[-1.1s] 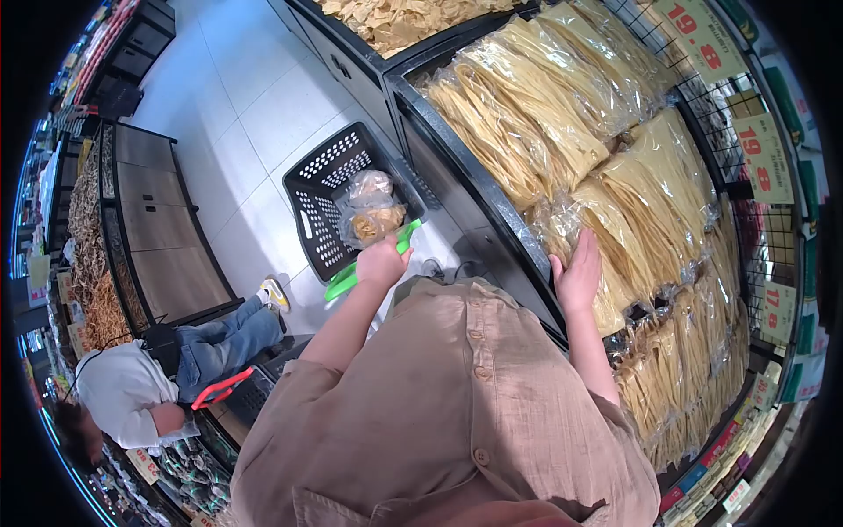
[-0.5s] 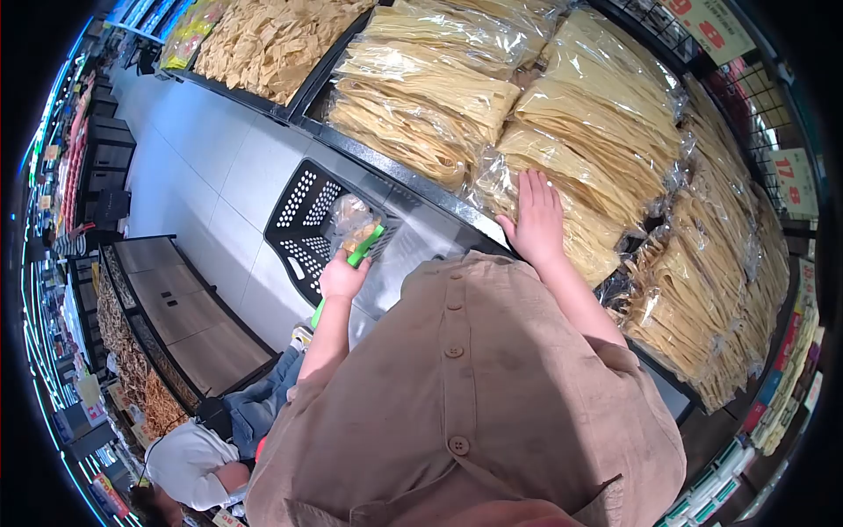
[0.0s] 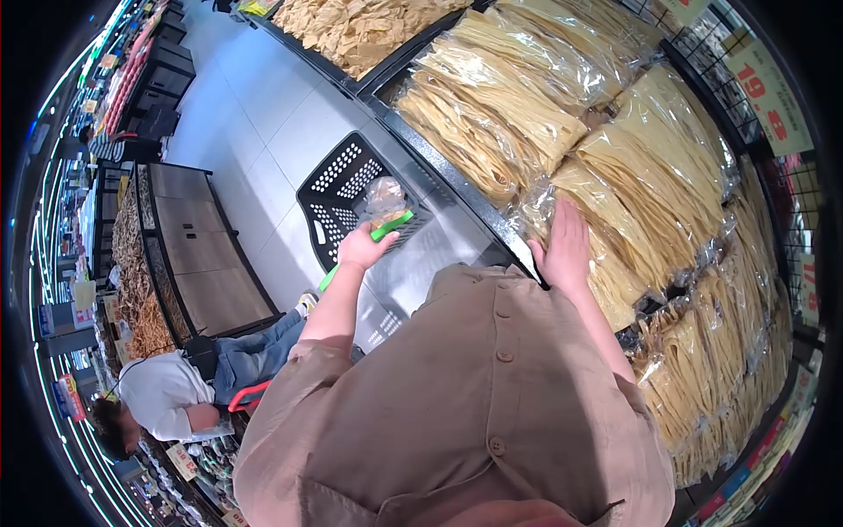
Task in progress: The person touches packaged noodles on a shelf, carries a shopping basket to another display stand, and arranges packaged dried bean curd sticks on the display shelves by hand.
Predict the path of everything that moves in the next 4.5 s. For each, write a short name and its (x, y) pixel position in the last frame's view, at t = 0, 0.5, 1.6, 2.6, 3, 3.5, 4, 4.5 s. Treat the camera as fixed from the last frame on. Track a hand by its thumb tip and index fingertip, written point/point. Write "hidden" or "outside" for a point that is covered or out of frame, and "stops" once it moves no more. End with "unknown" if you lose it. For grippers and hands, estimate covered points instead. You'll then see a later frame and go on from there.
black shopping basket with green handle: (358, 208) (358, 205) (378, 207) (362, 157) stops
golden pack of dried bean curd sticks: (636, 194) (636, 194) (636, 183) (722, 200) (738, 202) (636, 189) (637, 183) (646, 199)
left hand: (397, 236)/(371, 234) (396, 235)/(370, 236) (395, 232)/(372, 236) (594, 239)/(620, 201) (605, 228)/(621, 217) (609, 231)/(627, 218) (621, 254)/(652, 226) (628, 236)/(658, 200)
right hand: (536, 241)/(562, 201) (536, 244)/(560, 200) (653, 225)/(682, 195) (723, 236)/(743, 212) (739, 275)/(775, 258) (656, 233)/(678, 205) (674, 220)/(689, 197) (643, 231)/(672, 207)

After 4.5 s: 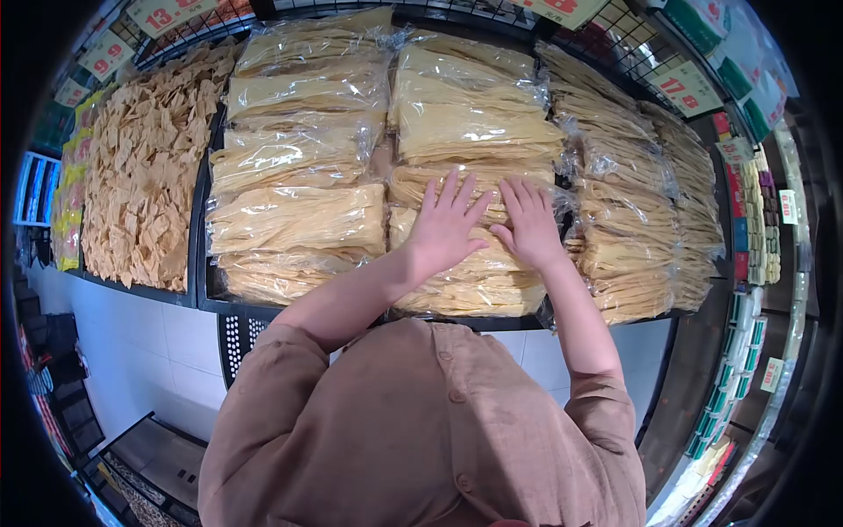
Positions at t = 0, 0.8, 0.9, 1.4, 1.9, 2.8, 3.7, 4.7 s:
black shopping basket with green handle: (242, 345) (242, 345) (242, 345) (242, 345) (242, 345) (242, 345) (242, 390) (228, 381)
pale yellow pack of dried bean curd sticks: (476, 136) (475, 75) (482, 74) (465, 135) (462, 137) (465, 127) stops
left hand: (486, 245)/(489, 191) (477, 208)/(472, 175) (476, 206)/(471, 175) (486, 176)/(482, 129) (483, 173)/(477, 124) (310, 379)/(280, 379) (285, 385)/(282, 398) (247, 366)/(250, 372)
right hand: (496, 226)/(506, 184) (526, 120)/(533, 84) (532, 120)/(537, 82) (499, 150)/(500, 106) (490, 117)/(483, 106) (491, 321)/(500, 284) (490, 338)/(490, 296) (490, 337)/(494, 291)

